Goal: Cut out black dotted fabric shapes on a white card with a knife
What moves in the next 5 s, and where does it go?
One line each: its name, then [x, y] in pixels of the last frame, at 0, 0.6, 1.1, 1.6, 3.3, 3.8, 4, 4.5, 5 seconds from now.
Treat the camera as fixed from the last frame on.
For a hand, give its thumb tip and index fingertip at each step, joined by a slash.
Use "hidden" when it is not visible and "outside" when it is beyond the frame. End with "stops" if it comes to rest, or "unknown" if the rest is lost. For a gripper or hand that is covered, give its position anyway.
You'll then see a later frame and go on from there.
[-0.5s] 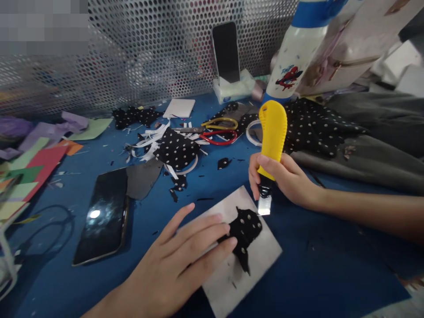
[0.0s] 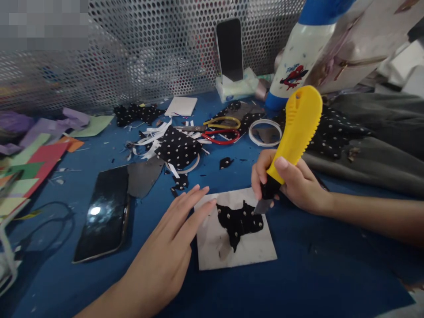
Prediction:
yellow utility knife: [293, 141] [288, 160] [300, 185] [297, 192] [303, 206] [307, 230] [320, 224] [318, 177] [314, 214]
left hand: [179, 232]/[216, 205] [222, 282]/[209, 196] [224, 282]/[210, 198] [222, 280]/[211, 199] [220, 277]/[212, 199] [222, 275]/[213, 198] [222, 273]/[213, 198] [217, 270]/[212, 199] [214, 272]/[214, 199]
right hand: [275, 159]/[264, 183] [256, 209]/[253, 193] [257, 237]/[252, 224] [256, 235]/[249, 227] [251, 240]/[245, 235] [248, 240]/[242, 249] [248, 242]/[244, 246] [253, 236]/[253, 234] [251, 240]/[250, 231]

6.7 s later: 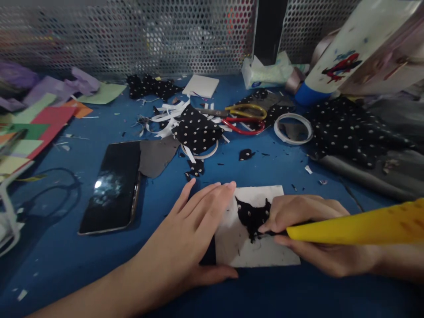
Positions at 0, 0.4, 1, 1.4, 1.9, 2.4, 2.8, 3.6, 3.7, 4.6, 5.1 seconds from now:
yellow utility knife: [358, 227] [348, 273] [378, 224] [369, 294] [396, 211] [372, 262] [399, 207] [373, 169] [372, 169] [397, 169] [369, 166]
white square card: [255, 226] [255, 226] [255, 226] [255, 226] [255, 226] [255, 226] [255, 226] [255, 226] [257, 227] [270, 220] [269, 235]
black dotted fabric cutout: [254, 217] [254, 217] [254, 217] [254, 217] [254, 217] [254, 217] [254, 217] [254, 217] [256, 218] [262, 205] [258, 218]
left hand: [228, 268]/[237, 188] [231, 269]/[237, 189] [230, 267]/[234, 187] [231, 267]/[235, 189] [231, 267]/[234, 188] [233, 269]/[235, 188] [230, 263]/[236, 188] [236, 272]/[235, 187] [242, 295]/[236, 187] [242, 294]/[255, 234] [244, 293]/[250, 187]
right hand: [274, 238]/[275, 233] [270, 253]/[269, 256] [286, 240]/[284, 234] [279, 252]/[279, 257] [287, 237]/[289, 233] [273, 244]/[276, 248] [283, 235]/[284, 230] [277, 215]/[274, 214] [279, 215]/[277, 214] [280, 206]/[276, 202] [281, 216]/[280, 209]

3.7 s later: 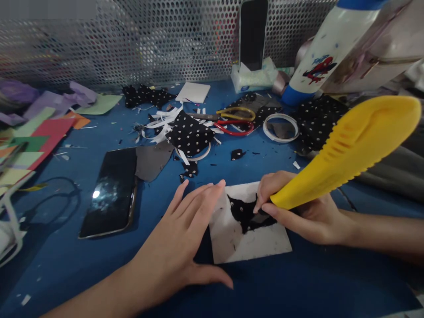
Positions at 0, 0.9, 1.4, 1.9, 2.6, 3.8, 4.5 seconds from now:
yellow utility knife: [338, 159] [358, 158] [338, 157] [355, 169] [337, 181] [344, 195] [391, 237]
white square card: [248, 222] [260, 214] [260, 229] stops
black dotted fabric cutout: [247, 213] [253, 201] [250, 214] [250, 214] [250, 214] [250, 214] [254, 210]
left hand: [236, 287]/[225, 185] [235, 285]/[240, 224] [239, 286]/[239, 184] stops
right hand: [266, 208]/[262, 207] [266, 199]/[261, 196] [267, 208]/[265, 202] [270, 215]/[269, 208] [258, 217]/[259, 217] [258, 219]/[260, 225] [282, 253]/[281, 250]

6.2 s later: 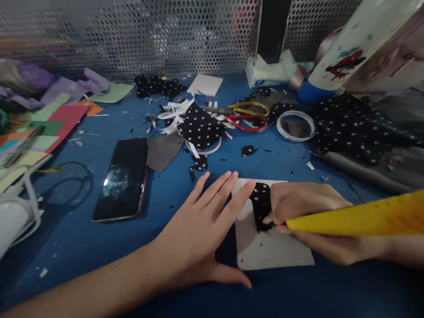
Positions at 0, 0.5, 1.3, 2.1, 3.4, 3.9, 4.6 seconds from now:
yellow utility knife: [358, 219] [381, 197] hidden [370, 155] [378, 145] [370, 189] [349, 215]
left hand: [255, 291]/[252, 184] [245, 275]/[250, 183] [248, 281]/[251, 184] [251, 285]/[252, 186] stops
right hand: [281, 229]/[282, 232] [287, 226]/[286, 224] unknown

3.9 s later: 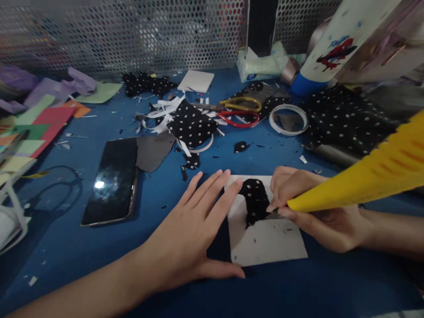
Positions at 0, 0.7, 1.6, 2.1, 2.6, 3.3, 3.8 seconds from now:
yellow utility knife: [358, 181] [338, 208] [358, 238] [404, 141] [341, 145] [347, 129] [386, 178]
white square card: [264, 219] [264, 219] [264, 219] [264, 219] [264, 219] [264, 219] [255, 212]
black dotted fabric cutout: [256, 201] [256, 201] [256, 201] [256, 201] [256, 201] [256, 201] [248, 195]
left hand: [246, 281]/[242, 184] [246, 280]/[241, 182] [244, 280]/[242, 181] [240, 272]/[241, 182] [244, 275]/[243, 181] [243, 265]/[237, 179] [239, 271]/[232, 177]
right hand: [280, 214]/[279, 211] [275, 214]/[277, 215] [279, 219]/[279, 221] [292, 209]/[298, 208] [283, 211]/[288, 211] [288, 182]/[290, 182] [291, 206]/[310, 202]

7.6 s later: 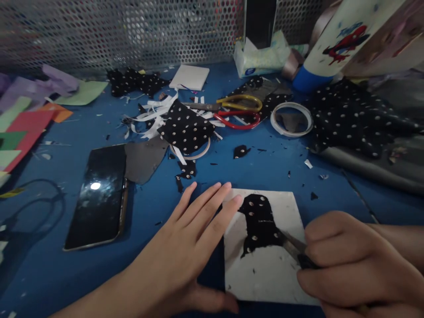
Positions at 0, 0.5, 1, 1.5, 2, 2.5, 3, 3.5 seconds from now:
yellow utility knife: hidden hidden hidden [288, 236] [287, 236] [312, 256] [376, 296] [369, 286]

